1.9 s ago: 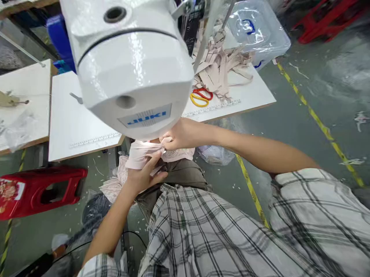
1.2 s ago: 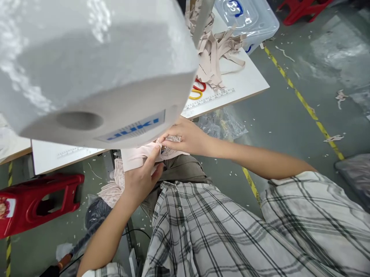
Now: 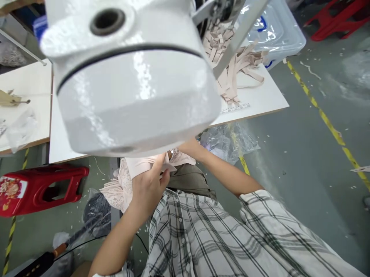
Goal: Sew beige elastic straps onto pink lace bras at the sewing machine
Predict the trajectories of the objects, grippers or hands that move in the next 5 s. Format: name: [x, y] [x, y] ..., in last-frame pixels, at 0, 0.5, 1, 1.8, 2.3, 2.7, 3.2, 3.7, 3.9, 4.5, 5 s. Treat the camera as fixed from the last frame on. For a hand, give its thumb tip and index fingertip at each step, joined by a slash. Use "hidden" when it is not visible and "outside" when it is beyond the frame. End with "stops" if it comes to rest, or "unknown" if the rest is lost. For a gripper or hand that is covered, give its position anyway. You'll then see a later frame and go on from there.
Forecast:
pink lace bra: [155, 163] [160, 163] [161, 160] [164, 159] [189, 161] [184, 156] [184, 156] [185, 159] [178, 163] [177, 165] [176, 167]
red and yellow handled scissors: [209, 99] [209, 99] [209, 99] [209, 99] [209, 99] [209, 99] [209, 99] [203, 96] [208, 120] [187, 183] [187, 188]
left hand: [164, 169]/[161, 151] [166, 165]/[160, 149] [170, 165]/[162, 147] [170, 169]/[151, 149] [194, 200]/[203, 187] [171, 169]/[170, 177] [167, 169]/[168, 179] [168, 171]/[167, 179] [162, 170]/[164, 176] [163, 172]/[165, 179] [160, 172]/[160, 179]

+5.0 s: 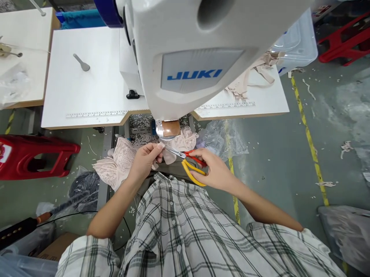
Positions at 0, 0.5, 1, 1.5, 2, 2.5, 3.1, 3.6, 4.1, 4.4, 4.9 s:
pink lace bra: [179, 143] [178, 143] [177, 143] [185, 142] [169, 149] [163, 137] [164, 137] [164, 138] [161, 137] [161, 135] [166, 134]
red and yellow handled scissors: [188, 162] [182, 159] [209, 108] [215, 94] [222, 81] stops
left hand: [163, 146]/[161, 154] [161, 145]/[160, 155] [160, 144]/[161, 152] [168, 156]/[167, 152] [184, 183]/[169, 139] [172, 148]/[169, 128] [171, 145]/[167, 125] [171, 145]/[168, 125] [171, 150]/[159, 124] [173, 150]/[163, 124] [177, 149]/[168, 123]
right hand: [191, 170]/[188, 157] [184, 163]/[180, 154] [211, 116]/[213, 106] [198, 127]/[200, 133] [185, 135]/[182, 136] [176, 106]/[176, 107] [172, 101]/[173, 106] [173, 101]/[173, 105] [188, 104]/[184, 105] [189, 109]/[184, 111] [190, 123]/[187, 123]

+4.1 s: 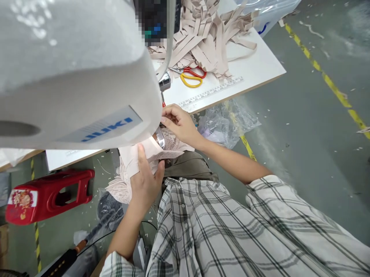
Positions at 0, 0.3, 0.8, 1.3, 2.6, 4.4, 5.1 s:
pink lace bra: [151, 152] [151, 151] [154, 149] [159, 147] [194, 135] [174, 136] [174, 136]
pink lace bra: [120, 185] [120, 185] [120, 185] [120, 185] [120, 185] [183, 190] [203, 172]
left hand: [162, 164]/[141, 145] [164, 164]/[144, 144] [168, 162]/[148, 142] [179, 169]/[164, 148] [171, 149]/[171, 138] [166, 176]/[164, 172] [189, 164]/[186, 174]
right hand: [160, 118]/[159, 118] [163, 123]/[162, 124] [169, 136]/[168, 135] [172, 149]/[171, 144] [236, 123]/[244, 117] [178, 208]/[182, 200] [223, 38]/[225, 39]

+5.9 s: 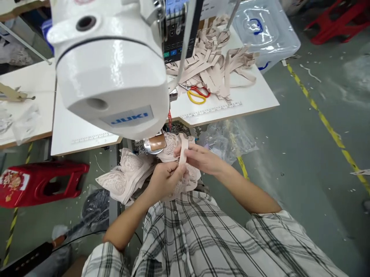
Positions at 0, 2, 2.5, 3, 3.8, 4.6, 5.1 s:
pink lace bra: [184, 178] [160, 157] [161, 156] [165, 155] [166, 153] [167, 150] [166, 149]
left hand: [186, 165]/[188, 177] [153, 148]/[158, 143] [154, 147]/[158, 142] [154, 148]/[158, 143] [149, 146]/[153, 143] [168, 159]/[159, 144] [168, 157]/[162, 140]
right hand: [182, 146]/[177, 148] [156, 124]/[162, 121] unknown

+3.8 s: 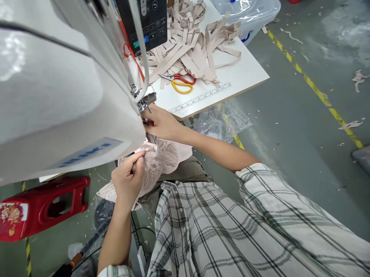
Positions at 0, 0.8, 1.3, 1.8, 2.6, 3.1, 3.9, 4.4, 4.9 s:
pink lace bra: [160, 160] [160, 158] [158, 157] [162, 155] [156, 157] [156, 158] [207, 181] [171, 159] [171, 163]
beige elastic strap: hidden hidden hidden hidden hidden hidden [214, 141] [209, 138] [170, 171]
left hand: [139, 159]/[143, 153] [163, 168]/[149, 155] [163, 165]/[152, 148] [162, 164]/[153, 147] [131, 163]/[127, 155] [131, 161]/[128, 152] [193, 191]/[192, 197] [136, 168]/[133, 161] [172, 177]/[166, 172]
right hand: [139, 125]/[137, 123] [144, 127]/[142, 126] [143, 126]/[139, 125] [142, 123]/[139, 124] [140, 124]/[137, 123] [141, 125]/[139, 123] [221, 112]/[230, 116] [228, 107]/[231, 111] [172, 174]/[171, 168]

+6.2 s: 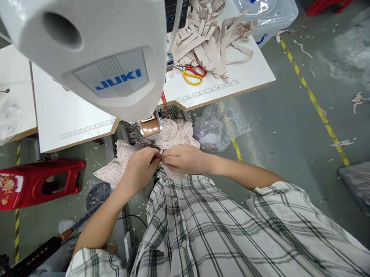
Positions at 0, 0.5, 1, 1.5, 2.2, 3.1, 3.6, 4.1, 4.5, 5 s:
pink lace bra: [172, 148] [169, 144] [169, 147] [169, 148] [167, 147] [160, 146] [159, 141] [167, 136] stops
beige elastic strap: [161, 156] [160, 152] [159, 148] [162, 139] [161, 141] hidden hidden hidden hidden hidden
left hand: [158, 157]/[159, 160] [158, 149]/[160, 149] [154, 147]/[157, 146] [156, 146]/[158, 144] [155, 143]/[157, 145] [140, 141]/[148, 132] [141, 139]/[151, 131] [147, 135]/[151, 128] [147, 133]/[150, 131] [144, 138]/[147, 129]
right hand: [166, 162]/[167, 165] [162, 155]/[161, 160] [162, 148]/[159, 149] [163, 140]/[162, 144] [162, 144]/[159, 146] [154, 129]/[150, 125] [161, 135]/[161, 119] [157, 118]/[151, 117] [155, 114]/[146, 112] [155, 115]/[147, 113]

